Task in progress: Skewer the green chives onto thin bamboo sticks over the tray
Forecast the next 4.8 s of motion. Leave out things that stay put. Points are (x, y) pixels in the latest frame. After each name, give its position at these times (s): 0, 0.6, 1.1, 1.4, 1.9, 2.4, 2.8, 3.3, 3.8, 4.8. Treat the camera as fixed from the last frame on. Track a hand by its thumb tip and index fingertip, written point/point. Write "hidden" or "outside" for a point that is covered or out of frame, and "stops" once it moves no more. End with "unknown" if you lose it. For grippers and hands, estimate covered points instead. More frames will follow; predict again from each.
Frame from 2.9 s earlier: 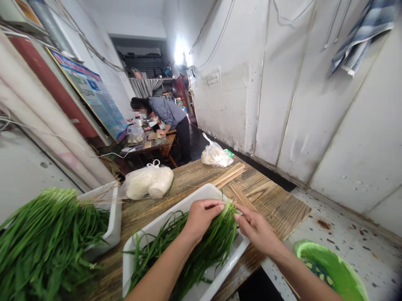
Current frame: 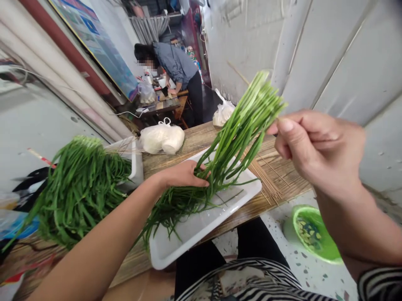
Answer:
bamboo skewer of green chives: (242, 125) outside (208, 135) (224, 191) (236, 190) (233, 184) (229, 186) (233, 188) (223, 185) (221, 185)
single green chive: hidden hidden hidden hidden hidden hidden hidden (216, 164) (208, 172) (210, 171)
left hand: (208, 186)/(209, 179) (204, 182)/(207, 168) (148, 195)/(153, 180) (193, 175)/(199, 176) (210, 185)/(210, 185) (219, 159)/(223, 160) (229, 151)/(230, 151) (220, 157)/(223, 158) (218, 146)/(221, 142) (218, 146)/(221, 146)

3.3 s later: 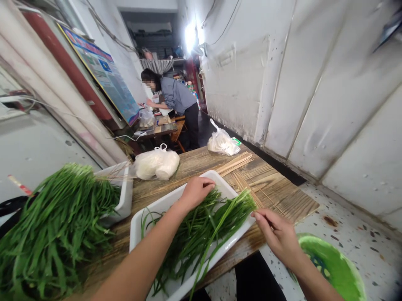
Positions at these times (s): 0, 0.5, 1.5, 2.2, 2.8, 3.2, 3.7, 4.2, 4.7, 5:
bamboo skewer of green chives: (226, 221) (216, 218) (213, 218) (214, 218) (216, 216) (229, 206) (230, 212) (221, 211) (214, 211) (213, 210)
single green chive: (209, 192) (201, 203) (203, 203) (202, 202) hidden hidden hidden hidden hidden hidden
left hand: (213, 185)/(216, 185) (211, 176)/(213, 171) (210, 177)/(213, 176) (212, 177)/(212, 181) (220, 194)/(215, 198) (196, 217)/(196, 221) (205, 204)/(207, 209) (209, 203)/(210, 209) (212, 174)/(215, 172) (210, 173)/(210, 168)
right hand: (256, 217)/(251, 217) (241, 211)/(240, 208) (235, 212)/(225, 199) (236, 212)/(226, 201) (237, 203)/(229, 191) (257, 201)/(250, 186) (264, 221)/(254, 200) unknown

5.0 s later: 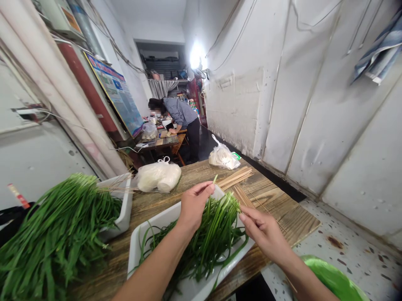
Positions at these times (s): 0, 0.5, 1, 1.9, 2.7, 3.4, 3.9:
right hand: (241, 217)/(231, 210) (240, 216)/(230, 209) (240, 216)/(230, 208) (240, 217)/(230, 207) (241, 218)/(239, 228) (240, 220)/(232, 224) (240, 223)/(230, 223)

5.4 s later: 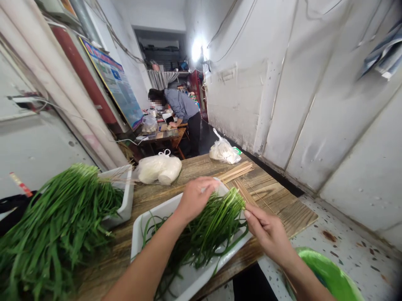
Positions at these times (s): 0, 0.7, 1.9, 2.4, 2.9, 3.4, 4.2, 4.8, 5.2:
bamboo skewer of green chives: (218, 217) (225, 222) (213, 217) (213, 218) (212, 218) (212, 218) (212, 218) (215, 235) (213, 243)
left hand: (217, 187)/(223, 185) (202, 196)/(205, 199) (209, 182)/(207, 176) (210, 180)/(208, 178) (210, 180)/(208, 178) (210, 180)/(209, 178) (223, 212)/(229, 184) (210, 257)/(220, 242) (204, 226)/(209, 219)
right hand: (247, 217)/(238, 211) (252, 219)/(243, 216) (231, 208)/(225, 211) (232, 209)/(225, 213) (232, 209)/(224, 211) (231, 209)/(226, 214) (235, 208)/(224, 207) (242, 232)/(235, 226) (246, 238)/(240, 229)

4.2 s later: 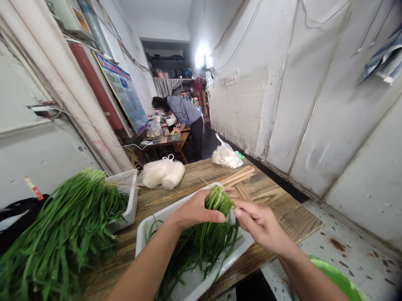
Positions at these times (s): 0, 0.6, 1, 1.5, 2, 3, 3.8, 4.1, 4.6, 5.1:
bamboo skewer of green chives: (214, 222) (217, 239) (215, 247) (218, 246) (219, 237) (218, 238) (221, 237) (220, 238) (224, 242) (222, 242)
left hand: (224, 216)/(230, 188) (212, 261)/(221, 247) (206, 230)/(211, 223) (218, 217)/(216, 217) (222, 202)/(224, 201) (224, 204)/(222, 199) (226, 210)/(229, 206) (214, 199)/(216, 196) (216, 215)/(216, 217) (218, 209)/(217, 214)
right hand: (236, 213)/(225, 211) (244, 237)/(237, 230) (247, 243)/(242, 234) (248, 243)/(240, 235) (244, 233)/(236, 226) (245, 234)/(237, 229) (244, 230)/(236, 227) (248, 234)/(242, 232) (251, 241)/(246, 233) (252, 241)/(246, 235)

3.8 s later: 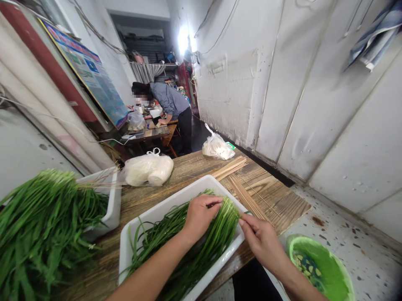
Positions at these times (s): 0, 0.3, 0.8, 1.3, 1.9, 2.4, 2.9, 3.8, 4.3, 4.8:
left hand: (220, 203)/(223, 199) (207, 193)/(209, 189) (210, 209)/(210, 210) (211, 203)/(211, 207) (214, 198)/(216, 202) (218, 195)/(218, 196) (218, 195)/(218, 194) (220, 196)/(220, 195) (210, 193)/(214, 192) (209, 195)/(212, 194)
right hand: (240, 222)/(231, 220) (244, 226)/(237, 224) (247, 233)/(241, 225) (248, 233)/(241, 227) (243, 223)/(238, 232) (243, 222)/(238, 231) (241, 222)/(238, 232) (242, 222)/(233, 225) (244, 224)/(236, 225) (245, 225)/(238, 219)

